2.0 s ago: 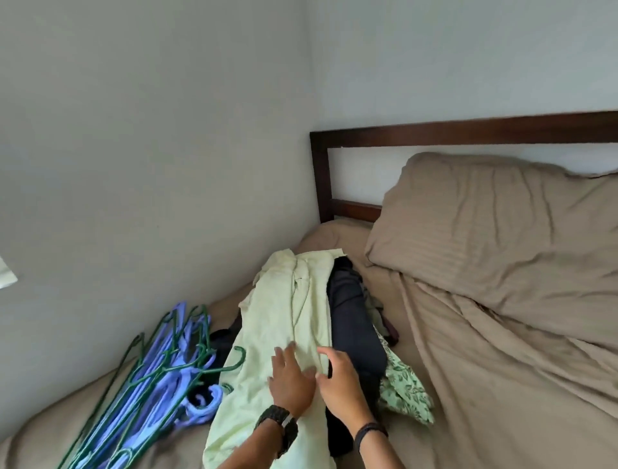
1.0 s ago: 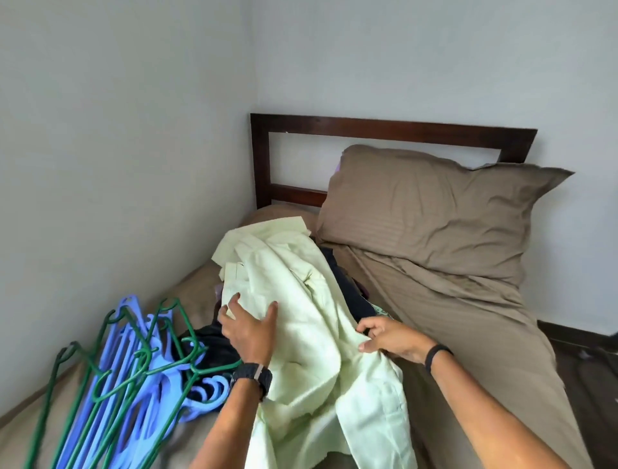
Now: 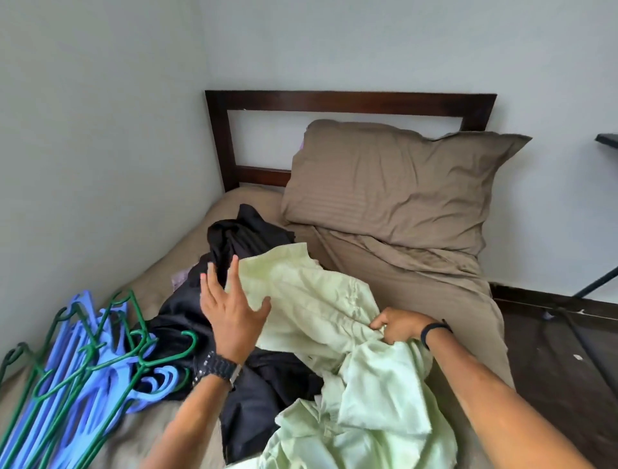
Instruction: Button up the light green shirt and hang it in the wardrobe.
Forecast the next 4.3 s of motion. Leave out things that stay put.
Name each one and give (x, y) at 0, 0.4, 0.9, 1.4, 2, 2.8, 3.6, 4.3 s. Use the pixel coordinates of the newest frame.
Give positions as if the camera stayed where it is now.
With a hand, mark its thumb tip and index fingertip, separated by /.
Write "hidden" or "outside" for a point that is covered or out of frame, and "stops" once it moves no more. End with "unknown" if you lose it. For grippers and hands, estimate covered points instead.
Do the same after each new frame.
light green shirt: (352, 372) (362, 368) (347, 363) (361, 348) (373, 317) (476, 178) outside outside
left hand: (265, 300)/(235, 265) (287, 309)/(299, 271) (295, 306)/(297, 294) (302, 256)/(328, 235) (359, 223)/(355, 225) (421, 67)/(434, 56) outside unknown
right hand: (388, 338)/(367, 335) (355, 307)/(341, 297) (314, 299)/(310, 302) (351, 261)/(337, 271) (378, 243)/(390, 248) outside outside unknown

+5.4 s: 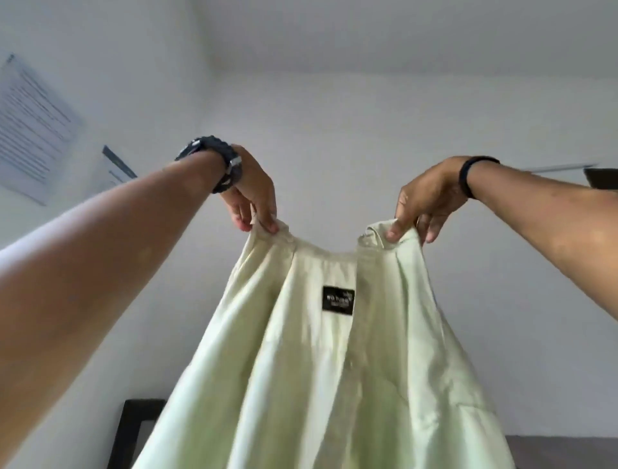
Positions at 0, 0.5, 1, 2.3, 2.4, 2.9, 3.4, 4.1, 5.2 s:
light green shirt: (328, 367) (307, 297) outside outside outside outside outside outside outside
right hand: (391, 240)/(401, 243) (375, 147)/(365, 158) outside outside outside outside outside outside outside

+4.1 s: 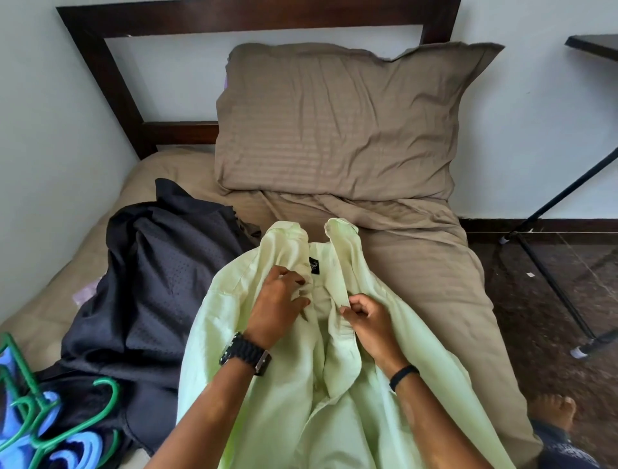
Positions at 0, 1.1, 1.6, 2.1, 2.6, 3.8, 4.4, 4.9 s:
light green shirt: (326, 366) (326, 370) (327, 378) (327, 381) (329, 380) (327, 377) (326, 370) (329, 377)
left hand: (304, 297)/(302, 280) (321, 295)/(317, 292) (318, 292)/(324, 298) (319, 298)/(329, 302) (319, 296)/(328, 303) (332, 289)/(334, 291) (313, 286)/(323, 270) (317, 320)/(324, 317)
right hand: (339, 308)/(340, 306) (343, 303)/(340, 300) (336, 292)/(337, 294) (328, 298)/(330, 303) (333, 298)/(326, 304) (335, 290)/(333, 289) (321, 306)/(336, 306) (354, 320)/(367, 331)

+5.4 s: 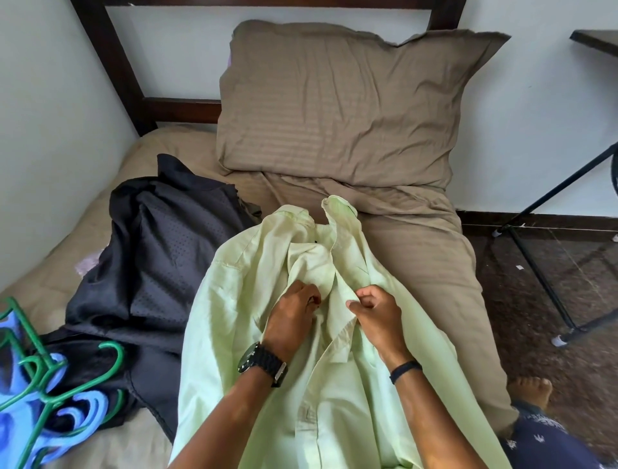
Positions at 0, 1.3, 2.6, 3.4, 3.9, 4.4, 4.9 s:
left hand: (311, 303)/(319, 301) (330, 269)/(322, 264) (338, 300)/(336, 301) (339, 308)/(348, 316) (346, 312)/(353, 315) (350, 305)/(353, 310) (345, 295)/(332, 294)
right hand: (348, 302)/(352, 296) (342, 294)/(335, 273) (353, 305)/(348, 302) (350, 306)/(349, 300) (348, 309)/(348, 312) (353, 309)/(353, 310) (360, 293)/(366, 288)

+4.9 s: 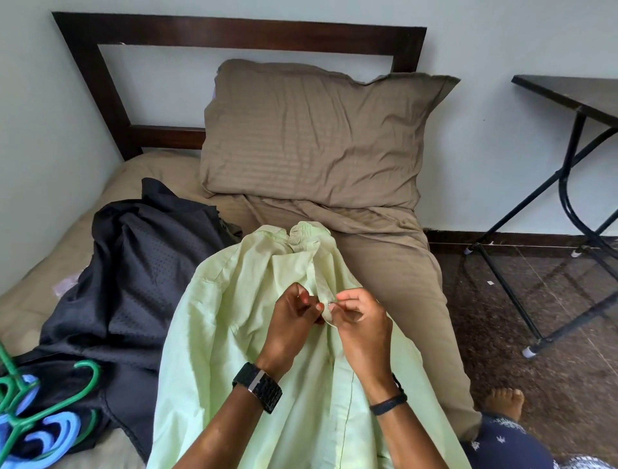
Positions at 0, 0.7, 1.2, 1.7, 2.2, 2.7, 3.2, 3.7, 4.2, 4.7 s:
light green shirt: (307, 360) (302, 347) (304, 363) (304, 369) (305, 374) (306, 376) (308, 378) (306, 379) (307, 378) (305, 371)
left hand: (318, 306)/(305, 306) (318, 295)/(322, 291) (325, 338)/(329, 336) (328, 349)/(327, 346) (326, 356)/(326, 356) (333, 351)/(336, 357) (333, 353)/(341, 360) (336, 342)/(342, 359) (335, 344)/(341, 354) (340, 324)/(343, 327)
right hand: (330, 303)/(335, 299) (344, 298)/(341, 301) (342, 348)/(340, 342) (348, 368)/(345, 349) (354, 360)/(356, 348) (353, 352)/(364, 335) (339, 354)/(351, 339) (344, 353)/(356, 338) (342, 354)/(358, 340) (343, 330)/(349, 321)

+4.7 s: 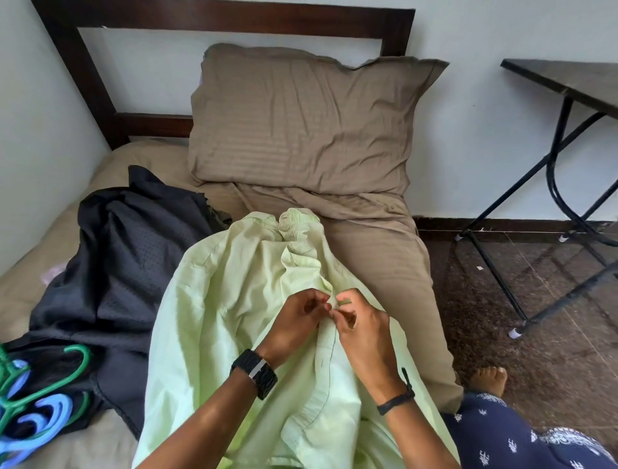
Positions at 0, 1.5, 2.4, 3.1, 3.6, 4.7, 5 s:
light green shirt: (292, 350) (292, 365) (294, 364) (292, 373) (293, 374) (290, 402) (289, 411)
left hand: (327, 305)/(329, 307) (329, 367)/(330, 355) (324, 373)/(335, 366) (330, 386)/(326, 380) (326, 375)/(328, 386) outside outside
right hand: (329, 310)/(334, 302) (351, 374)/(347, 363) (367, 384)/(358, 376) (347, 389)/(347, 368) (328, 377)/(335, 361) outside outside

